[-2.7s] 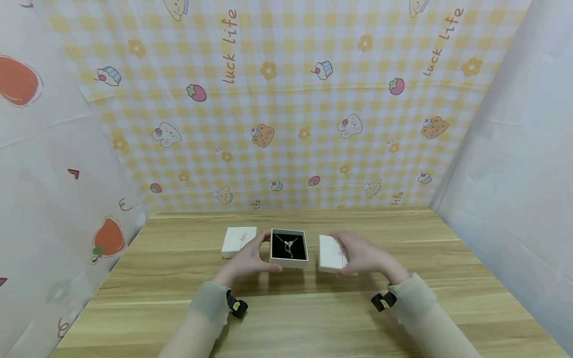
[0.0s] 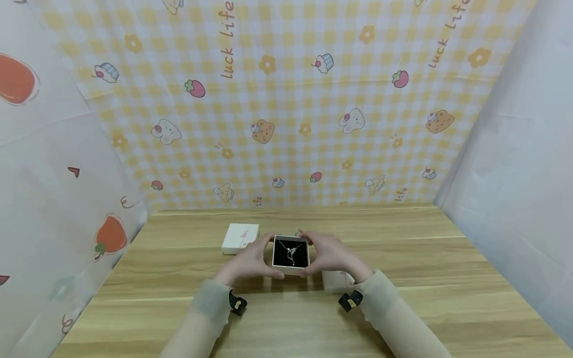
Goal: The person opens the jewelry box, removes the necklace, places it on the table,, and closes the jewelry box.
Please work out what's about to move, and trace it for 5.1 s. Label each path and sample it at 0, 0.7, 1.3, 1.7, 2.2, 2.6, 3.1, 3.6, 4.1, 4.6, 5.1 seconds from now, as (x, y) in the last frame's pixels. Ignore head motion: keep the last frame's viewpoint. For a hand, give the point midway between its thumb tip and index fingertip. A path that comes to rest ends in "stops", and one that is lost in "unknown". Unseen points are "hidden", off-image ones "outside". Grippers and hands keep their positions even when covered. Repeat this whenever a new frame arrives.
white jewelry box base: (290, 255) (290, 268) (289, 274) stops
black foam insert: (290, 254) (290, 266) stops
silver pendant necklace: (291, 252) (290, 264) stops
left hand: (279, 256) (278, 268) (277, 274) (281, 267) (276, 265) (275, 270) (275, 273) (279, 272) (276, 272) stops
right hand: (296, 256) (295, 269) (295, 275) (296, 276) (296, 275) (296, 277) stops

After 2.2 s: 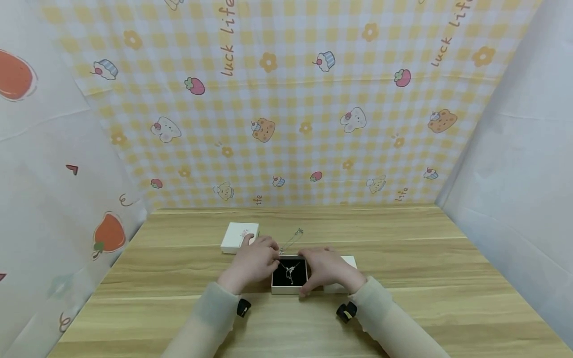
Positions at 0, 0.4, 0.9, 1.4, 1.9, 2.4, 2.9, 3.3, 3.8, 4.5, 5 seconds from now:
right hand: (296, 275) (295, 277) (295, 277) (295, 278) (295, 278) (296, 281) (294, 280) (292, 276) (294, 273) (293, 270) (296, 263)

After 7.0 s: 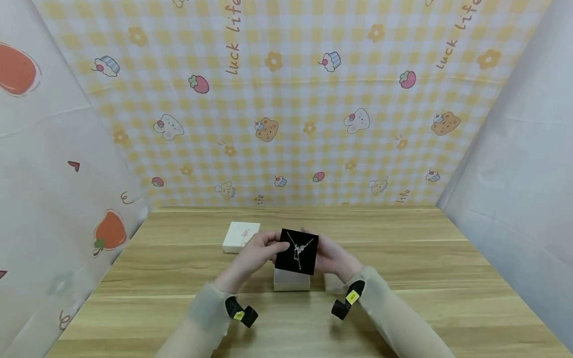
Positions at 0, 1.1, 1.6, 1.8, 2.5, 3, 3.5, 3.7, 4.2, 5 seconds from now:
black foam insert: (296, 252) (298, 258) (298, 261) (298, 262) (298, 264) (300, 266) stops
silver pendant necklace: (298, 250) (300, 255) (300, 257) (301, 258) (301, 259) stops
left hand: (286, 246) (286, 255) (287, 258) (287, 259) (284, 260) stops
right hand: (297, 232) (298, 221) (301, 222) (302, 222) (302, 222) (300, 226) (301, 223) (301, 221) (304, 221) (306, 220)

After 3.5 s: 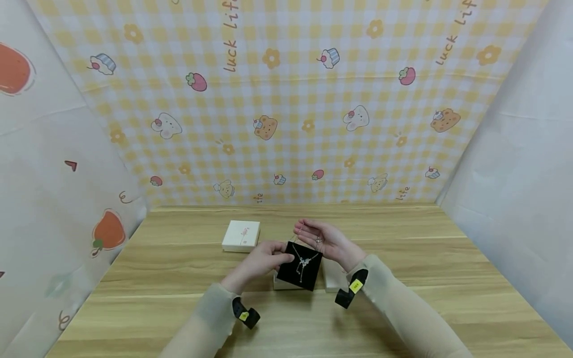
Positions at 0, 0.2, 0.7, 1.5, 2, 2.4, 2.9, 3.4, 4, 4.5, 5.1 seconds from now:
right hand: (300, 221) (301, 220) (303, 219) (305, 219) (307, 218) (307, 218) (309, 217) (310, 214) (310, 212) stops

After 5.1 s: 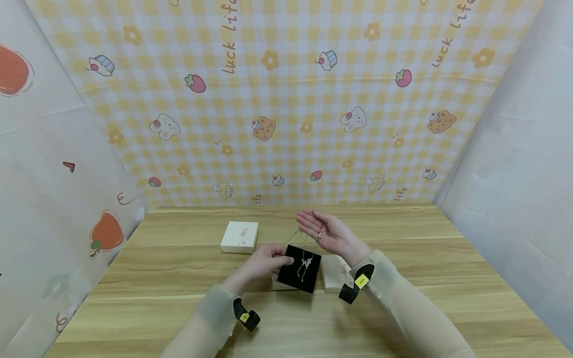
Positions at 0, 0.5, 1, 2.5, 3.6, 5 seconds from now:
black foam insert: (299, 268) (299, 269) (299, 269) (294, 264) (289, 259) (288, 259)
silver pendant necklace: (306, 262) (311, 255) (314, 241) (321, 239) (316, 245) (316, 248)
left hand: (283, 265) (288, 266) (286, 266) (281, 262) (277, 255) (276, 256)
right hand: (304, 212) (308, 205) (312, 197) (319, 200) (310, 212) (322, 215)

